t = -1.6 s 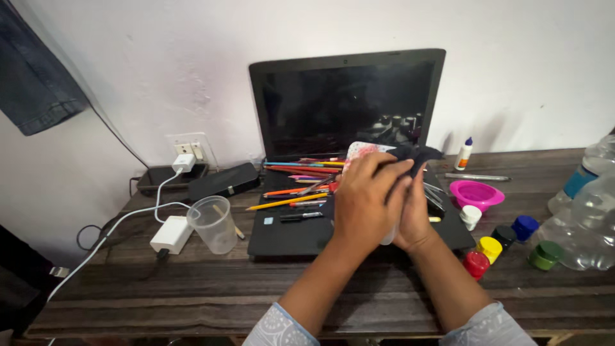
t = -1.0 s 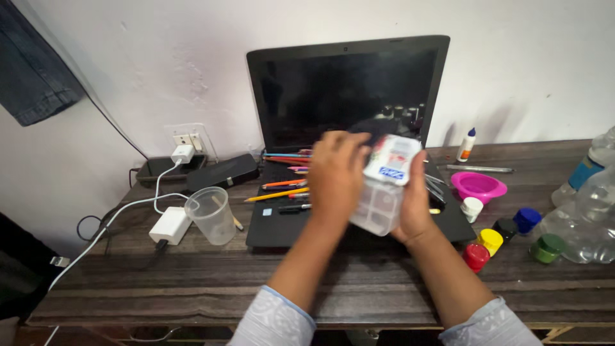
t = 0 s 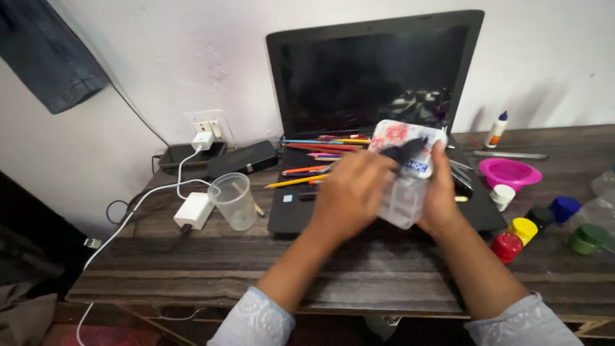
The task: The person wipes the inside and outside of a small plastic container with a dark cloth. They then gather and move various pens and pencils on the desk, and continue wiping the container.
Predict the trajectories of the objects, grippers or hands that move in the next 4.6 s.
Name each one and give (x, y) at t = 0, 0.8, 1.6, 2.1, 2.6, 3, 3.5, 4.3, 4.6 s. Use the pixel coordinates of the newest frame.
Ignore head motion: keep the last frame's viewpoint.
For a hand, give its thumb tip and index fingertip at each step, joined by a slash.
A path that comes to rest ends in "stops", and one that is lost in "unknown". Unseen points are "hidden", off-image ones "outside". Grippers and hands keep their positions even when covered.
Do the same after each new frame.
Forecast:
clear plastic container with floral lid: (404, 173) (389, 165) (403, 164) (383, 165) (379, 156) (411, 143) (364, 162) (359, 169) (367, 157)
dark cloth: (404, 156) (351, 210) (354, 169) (338, 159) (317, 143) (370, 199) (340, 209) (323, 186) (288, 186)
left hand: (386, 179)/(387, 168) (342, 149)/(355, 160) (368, 176)/(351, 171) (358, 158)/(342, 151) (332, 157)/(333, 169) (351, 165)/(365, 166) (330, 157)/(332, 161) (313, 147)/(307, 153) (297, 160)/(278, 168)
right hand: (443, 144)/(394, 146) (427, 149)/(401, 144) (429, 148)/(412, 140) (406, 153)/(382, 151) (385, 165)/(377, 148) (389, 160)/(400, 141) (353, 184)/(366, 155) (358, 189)/(366, 155) (368, 184)/(379, 166)

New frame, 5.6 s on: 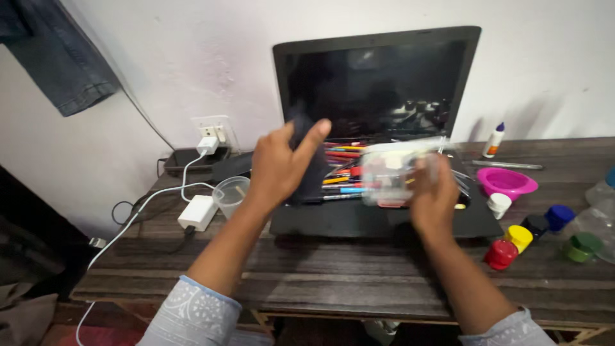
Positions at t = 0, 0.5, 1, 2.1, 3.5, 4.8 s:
clear plastic container with floral lid: (399, 173) (428, 164) (417, 163) (276, 217) (229, 238) (229, 238)
dark cloth: (307, 163) (275, 201) (280, 199) (195, 241) (198, 226) (526, 179)
left hand: (336, 138)/(309, 151) (335, 204)/(325, 196) (348, 193)/(335, 185) (210, 221)/(202, 214) (209, 213)/(185, 204) (476, 166)/(465, 152)
right hand: (421, 165)/(418, 162) (449, 168)/(431, 167) (436, 170)/(431, 157) (302, 203)/(282, 191) (272, 196)/(246, 186) (536, 187)/(543, 164)

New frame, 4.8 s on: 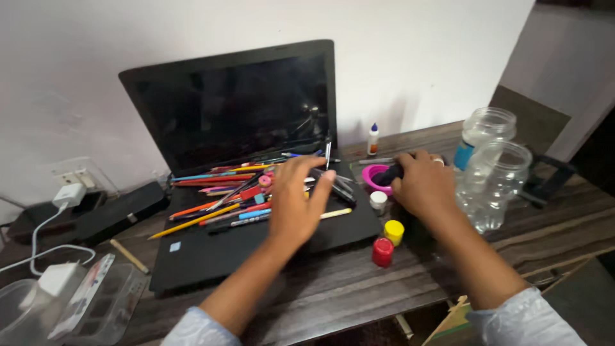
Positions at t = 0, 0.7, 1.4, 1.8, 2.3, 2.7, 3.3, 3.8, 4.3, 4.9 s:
dark cloth: (392, 175) (416, 185) stops
bunch of pink, blue and black pens: (255, 218) (255, 218) (198, 224) (199, 223) (183, 222) (163, 231) (135, 243) (100, 250) (121, 249) (121, 249)
orange sharpener: hidden hidden hidden (225, 223) (197, 232) hidden hidden hidden hidden (141, 251)
left hand: (330, 176)/(321, 163) (177, 214)/(176, 209) (195, 226)/(172, 212) (192, 233)/(176, 218) (151, 228)/(147, 216) (138, 224)/(134, 205) (110, 224)/(116, 205) (101, 223)/(108, 208) (146, 221)/(152, 209) (243, 165)/(224, 152)
right hand: (397, 182)/(401, 160) (284, 223)/(274, 210) (211, 230)/(208, 225) (219, 237)/(224, 213) (198, 233)/(196, 219) (159, 236)/(153, 225) (173, 230)/(186, 219) (132, 267)/(133, 248) (182, 229)/(183, 218) (233, 213)/(248, 171)

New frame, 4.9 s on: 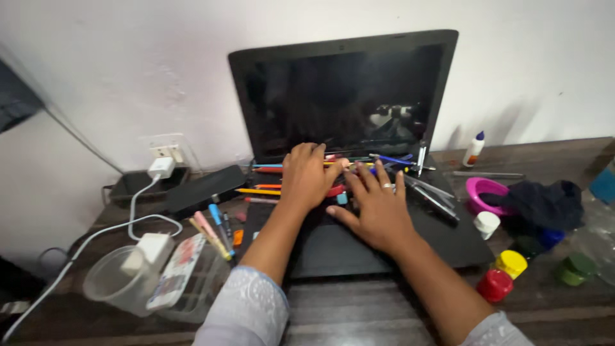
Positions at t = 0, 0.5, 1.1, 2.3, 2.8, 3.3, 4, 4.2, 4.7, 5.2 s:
bunch of yellow, orange, red and blue pencils: (266, 181) (266, 181) (268, 191) (252, 206) (252, 200) (255, 193) (244, 181) (245, 190) (226, 205) (227, 216)
left hand: (344, 162)/(323, 146) (346, 166)/(326, 162) (341, 190)/(325, 176) (243, 227)/(242, 222) (231, 216)/(229, 216) (239, 205)/(234, 182) (235, 199)/(231, 182) (226, 203)/(228, 189) (200, 214)/(205, 205) (204, 228)/(206, 216)
right hand: (331, 212)/(348, 168) (341, 209)/(352, 175) (345, 207)/(352, 176) (340, 220)/(337, 197) (340, 221)/(338, 201) (340, 221)/(339, 200) (340, 221)/(339, 199) (336, 223)/(334, 199) (297, 249)/(291, 232) (274, 240)/(268, 229)

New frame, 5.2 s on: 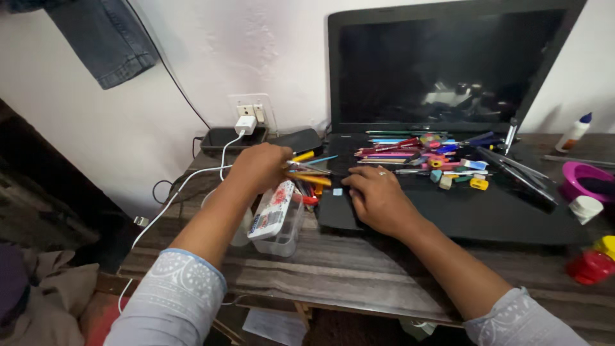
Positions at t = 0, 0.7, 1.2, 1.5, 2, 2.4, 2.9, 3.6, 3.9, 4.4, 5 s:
bunch of yellow, orange, red and blue pencils: (303, 167) (291, 169) (293, 169) (293, 169) (291, 169) (294, 169) (299, 167) (280, 170) stops
bunch of pink, purple and blue pencils and pens: (392, 150) (392, 150) (392, 150) (392, 150) (392, 150) (392, 150) (392, 150) (392, 150) (392, 150) (413, 145) (420, 140)
left hand: (285, 174)/(287, 163) (277, 155)/(283, 148) (279, 157)/(283, 154) (283, 157)/(286, 156) (281, 160)/(284, 160) (282, 161)/(286, 159) (284, 158)/(286, 156) (348, 162)/(349, 157) (348, 158)/(351, 153) (407, 173)/(420, 146) (415, 166)/(413, 130)
right hand: (352, 191)/(346, 181) (334, 171)/(315, 161) (342, 178)/(353, 171) (320, 169)/(314, 161) (328, 181)/(331, 163) (329, 177)/(327, 161) (324, 184)/(323, 165) (474, 174)/(477, 148) (469, 172)/(470, 148) (454, 178)/(471, 148) (453, 178)/(473, 143)

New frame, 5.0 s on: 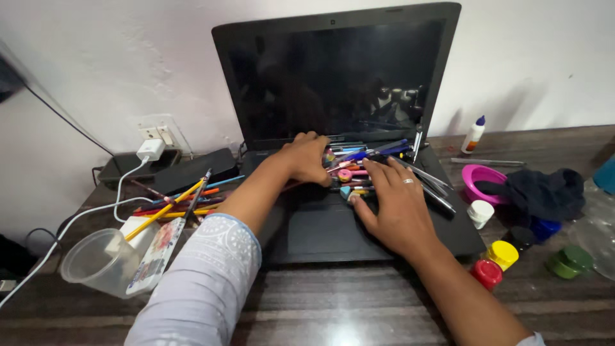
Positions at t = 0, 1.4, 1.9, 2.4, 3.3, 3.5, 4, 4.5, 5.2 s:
bunch of pink, purple and blue pencils and pens: (334, 156) (340, 161) (336, 164) (304, 173) (214, 184) (210, 181) (217, 181) (219, 187) (224, 193)
left hand: (326, 185)/(325, 147) (332, 180)/(332, 153) (333, 172)/(331, 151) (304, 170)/(305, 160) (189, 203)/(191, 180) (185, 200)/(185, 176) (196, 205)/(195, 179) (197, 214)/(199, 177) (197, 216)/(211, 176)
right hand: (354, 197)/(368, 161) (353, 200)/(367, 162) (353, 201)/(368, 162) (353, 204)/(365, 166) (218, 207)/(222, 161) (222, 209)/(233, 166) (226, 216)/(233, 177) (227, 217)/(233, 179) (239, 214)/(235, 170)

